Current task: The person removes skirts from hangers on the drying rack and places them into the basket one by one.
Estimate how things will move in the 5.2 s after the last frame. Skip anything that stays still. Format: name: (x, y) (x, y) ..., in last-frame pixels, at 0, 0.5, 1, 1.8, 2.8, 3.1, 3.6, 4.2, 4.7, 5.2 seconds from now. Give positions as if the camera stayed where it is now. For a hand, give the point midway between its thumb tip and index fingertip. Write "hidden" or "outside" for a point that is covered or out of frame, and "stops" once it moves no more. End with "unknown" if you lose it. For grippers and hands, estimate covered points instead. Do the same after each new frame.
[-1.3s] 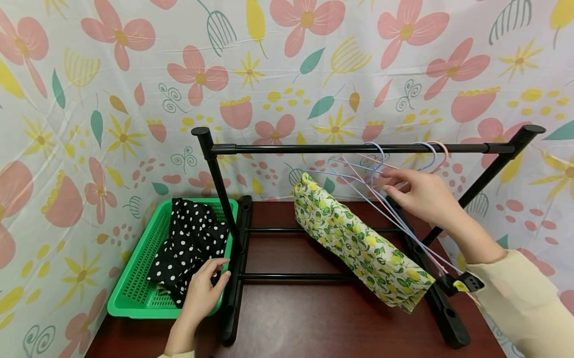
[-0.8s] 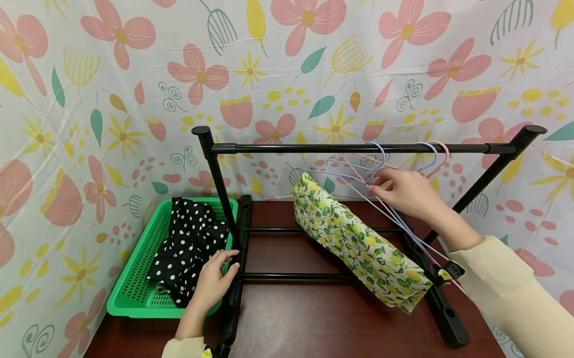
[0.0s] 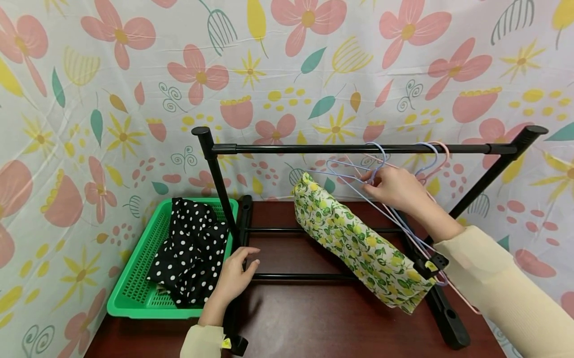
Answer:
lemon-print skirt: (361, 245) (360, 247) (362, 248) (353, 242) (335, 239) (331, 238) (325, 238) (324, 239) (323, 238) (316, 238)
light blue wire hanger: (373, 190) (373, 190) (374, 189) (364, 183) (346, 179) (342, 177) (334, 178) (335, 177) (338, 179) (343, 180)
left hand: (269, 256) (280, 256) (283, 257) (289, 255) (298, 246) (300, 242) (298, 237) (303, 239) (301, 243) (288, 238)
right hand: (375, 190) (374, 189) (375, 187) (367, 179) (349, 176) (346, 175) (343, 178) (343, 176) (344, 177) (348, 177)

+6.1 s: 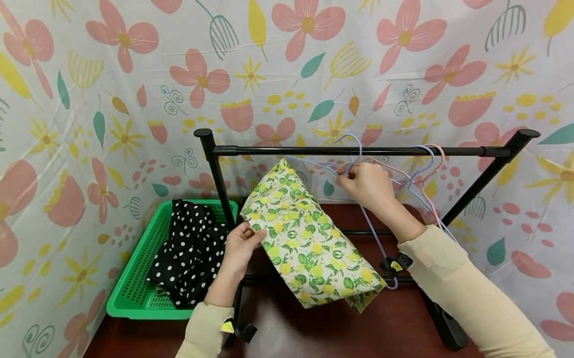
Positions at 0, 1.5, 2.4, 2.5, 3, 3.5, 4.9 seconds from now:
lemon-print skirt: (307, 238) (297, 222) (290, 216) (290, 217) (285, 217) (238, 218) (158, 237)
light blue wire hanger: (346, 183) (352, 185) (356, 184) (356, 184) (356, 183) (356, 184) (369, 187)
left hand: (269, 233) (245, 206) (226, 193) (224, 192) (217, 183) (197, 176) (97, 170)
right hand: (358, 182) (359, 182) (364, 182) (363, 182) (365, 182) (363, 178) (374, 177)

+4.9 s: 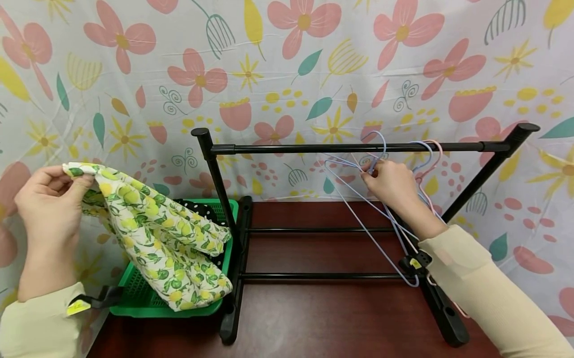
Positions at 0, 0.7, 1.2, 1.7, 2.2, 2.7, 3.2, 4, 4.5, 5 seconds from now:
lemon-print skirt: (157, 237) (152, 236) (158, 239) (164, 247) (169, 253) (174, 258) (179, 261) (186, 260) stops
left hand: (96, 171) (85, 175) (97, 184) (111, 193) (128, 215) (144, 227) (163, 246) (180, 278) (188, 283) (191, 285)
right hand: (373, 174) (377, 177) (381, 179) (382, 180) (379, 180) stops

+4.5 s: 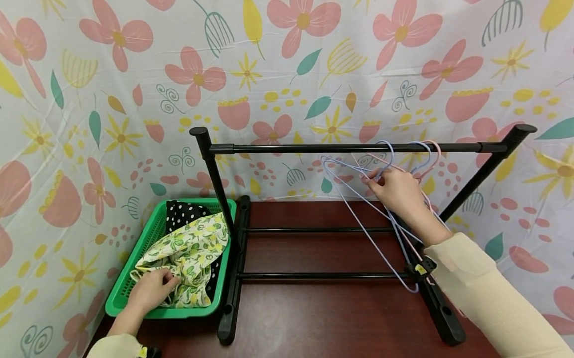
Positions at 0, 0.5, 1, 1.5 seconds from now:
right hand: (375, 181) (376, 181) (383, 184) (388, 184)

